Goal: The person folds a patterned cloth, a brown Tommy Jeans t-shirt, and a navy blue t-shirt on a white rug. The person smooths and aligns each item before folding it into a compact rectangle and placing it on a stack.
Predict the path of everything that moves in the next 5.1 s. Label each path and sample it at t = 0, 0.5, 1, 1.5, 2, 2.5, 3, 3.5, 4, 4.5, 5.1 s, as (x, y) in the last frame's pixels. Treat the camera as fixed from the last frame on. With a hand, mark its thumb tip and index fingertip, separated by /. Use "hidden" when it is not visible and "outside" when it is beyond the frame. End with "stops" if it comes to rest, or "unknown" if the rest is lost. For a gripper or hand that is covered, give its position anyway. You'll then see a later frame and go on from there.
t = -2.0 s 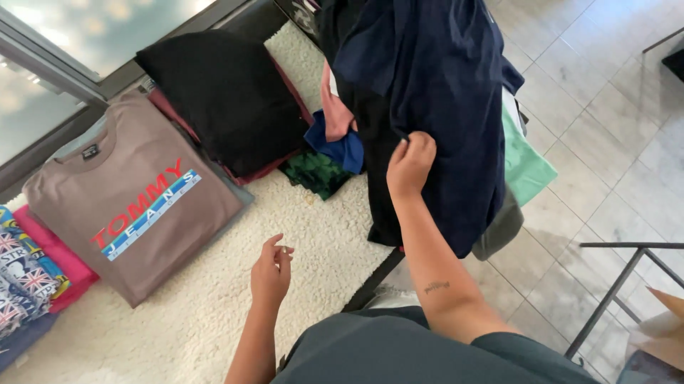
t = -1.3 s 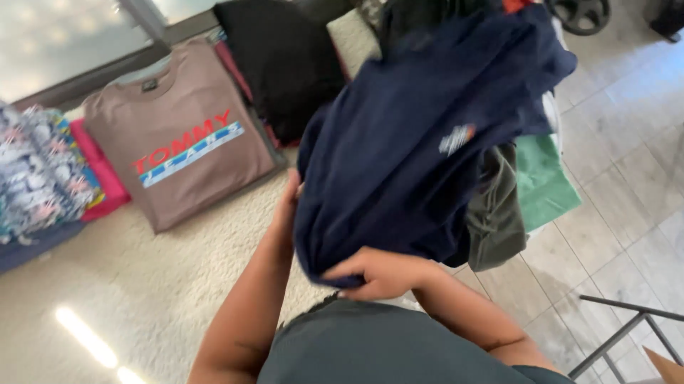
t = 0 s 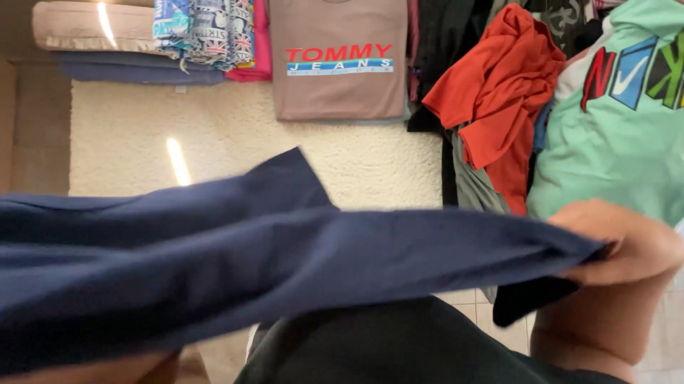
navy blue t-shirt: (278, 261) (307, 158) (304, 157) (289, 153) (273, 74) (265, 118) (276, 147) (286, 153) (280, 133) stops
right hand: (558, 267)/(560, 260) (424, 104)/(434, 83) (407, 236)/(430, 232) (476, 207)/(473, 204) (521, 57)/(509, 58) (580, 201)/(582, 198) (434, 226)/(431, 215) (432, 246)/(432, 249) (444, 193)/(439, 193) (430, 195)/(436, 196) (434, 191)/(432, 196)

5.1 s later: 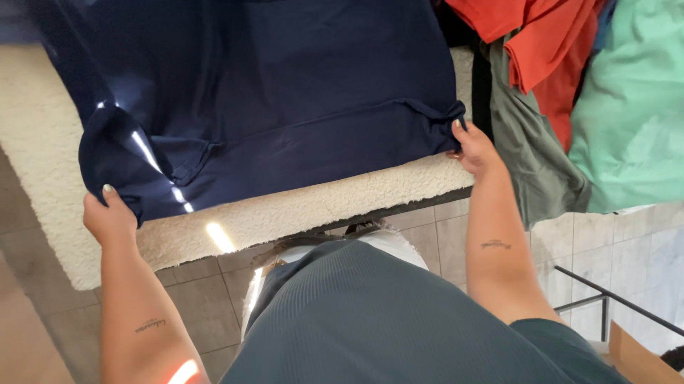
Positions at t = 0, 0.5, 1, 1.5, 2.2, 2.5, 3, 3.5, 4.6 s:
navy blue t-shirt: (262, 80) (258, 97) (263, 75) (291, 77) (312, 42) (318, 37) (346, 29) stops
red-orange t-shirt: (540, 43) (540, 43) (540, 43) (540, 43) (540, 43) (540, 43) (540, 19) outside (651, 30)
gray-green garment: (529, 155) (529, 155) (529, 155) (529, 155) (529, 155) (529, 155) (529, 155) (522, 157) (577, 109)
long black garment: (481, 96) (481, 96) (481, 96) (481, 96) (481, 96) (481, 96) hidden hidden (558, 68)
left hand: (103, 186)/(104, 196) (106, 227)/(101, 244) (126, 221)/(96, 219) (402, 191)/(412, 173) (451, 106)/(467, 86) (448, 108)/(458, 83) (475, 88)/(469, 53) (561, 13)/outside (579, 32)/(603, 6)
right hand: (456, 120)/(452, 124) (454, 155)/(454, 149) (467, 158)/(468, 154) (465, 154)/(463, 150) (453, 167)/(458, 167) (455, 168)/(458, 170) (480, 137)/(487, 127) (487, 126)/(490, 126) (569, 126)/(567, 120)

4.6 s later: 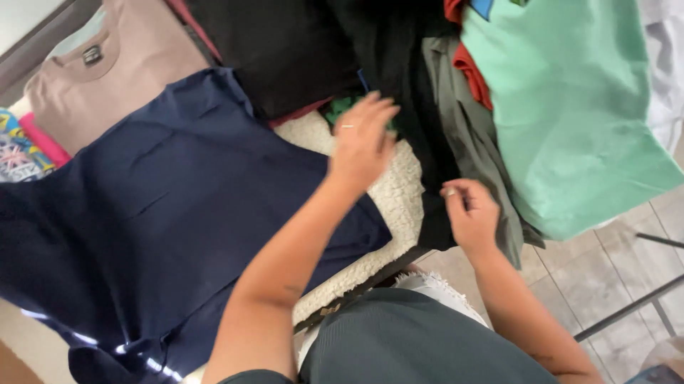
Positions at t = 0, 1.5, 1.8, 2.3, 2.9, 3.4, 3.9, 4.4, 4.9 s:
navy blue t-shirt: (176, 213) (176, 218) (181, 224) (187, 223) (177, 242) (167, 267) (139, 284) (153, 276) (148, 277)
gray-green garment: (476, 149) (490, 175) stops
long black garment: (422, 128) (425, 146) stops
left hand: (384, 125)/(388, 99) (316, 208)/(317, 198) (351, 211)/(351, 203) (354, 203)/(342, 199) (255, 264)/(246, 264) (203, 298)/(192, 302) (222, 341)/(210, 326) (191, 354)/(161, 342) (193, 352)/(162, 340)
right hand: (449, 192)/(444, 186) (377, 224)/(380, 222) (378, 243)/(385, 234) (385, 230)/(392, 229) (388, 227)/(393, 225) (392, 224)/(395, 223) (243, 309)/(234, 298) (284, 278)/(271, 256) (341, 228)/(347, 207)

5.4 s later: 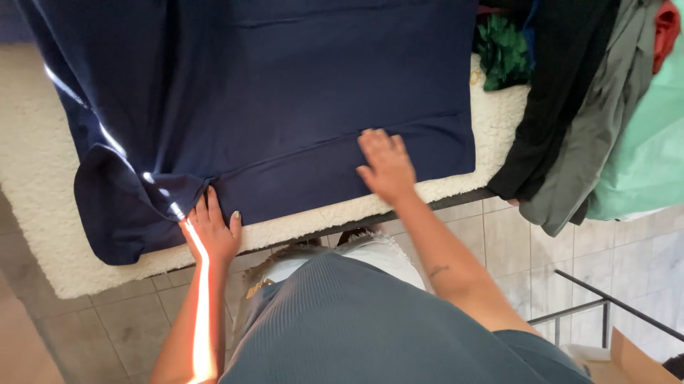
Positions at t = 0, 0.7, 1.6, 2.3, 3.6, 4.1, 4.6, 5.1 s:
navy blue t-shirt: (267, 96) (264, 98) (283, 94) (270, 94) (269, 79) (287, 82) (286, 86) (291, 131)
left hand: (236, 214)/(211, 187) (236, 215)/(209, 189) (148, 231)/(104, 225) (106, 242)/(96, 253) outside outside unknown
right hand: (357, 168)/(359, 137) (453, 111)/(465, 116) (303, 177)/(300, 163) (267, 172)/(269, 161) (376, 55)/(376, 52) outside outside (464, 83)/(458, 73)

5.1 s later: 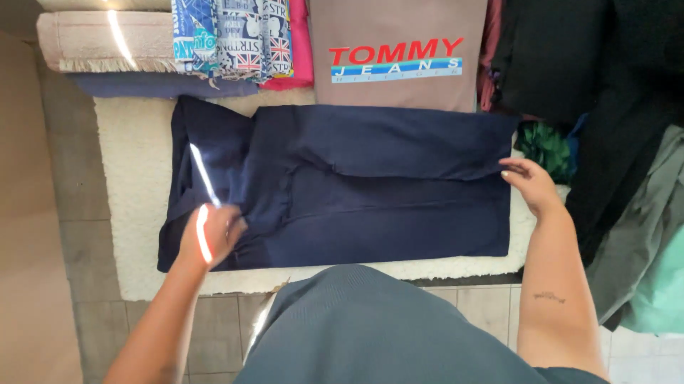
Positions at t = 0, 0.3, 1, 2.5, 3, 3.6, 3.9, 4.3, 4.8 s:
navy blue t-shirt: (342, 187) (349, 182) (342, 190) (346, 178) (333, 201) (326, 214) (318, 221) (327, 219) (347, 212)
left hand: (238, 225)/(232, 215) (206, 126)/(186, 129) (143, 96)/(143, 93) (182, 237)/(177, 240) (155, 265)/(150, 275) (155, 250)/(147, 254) (280, 173)/(277, 161) (311, 138)/(302, 145) (335, 155)/(333, 146)
right hand: (508, 174)/(503, 164) (505, 129)/(517, 136) (504, 124)/(520, 129) (509, 231)/(512, 239) (510, 250)/(514, 260) (518, 227)/(519, 234) (509, 157)/(513, 162) (515, 138)/(521, 148) (519, 186)/(522, 189)

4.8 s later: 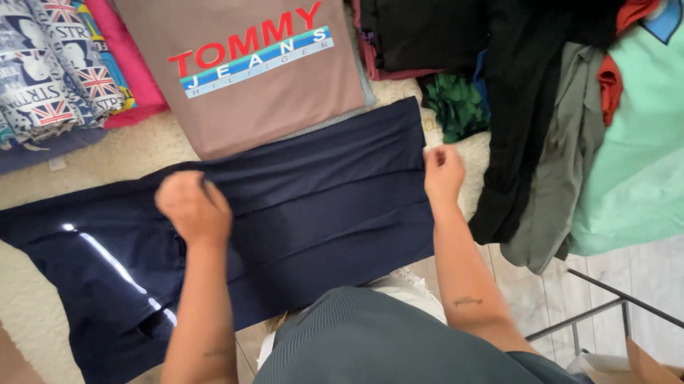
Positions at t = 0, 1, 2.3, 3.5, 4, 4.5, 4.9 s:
navy blue t-shirt: (246, 240) (248, 239) (231, 242) (161, 268) (172, 259) (157, 262) (171, 259)
left hand: (209, 183)/(200, 174) (235, 220)/(235, 199) (275, 192)/(249, 163) (56, 289)/(31, 296) (38, 251)/(31, 263) outside outside
right hand: (431, 149)/(435, 151) (429, 167)/(436, 165) (339, 164)/(337, 135) (178, 223)/(151, 211) (191, 220)/(166, 208) (171, 224)/(144, 213) (148, 232)/(120, 220)

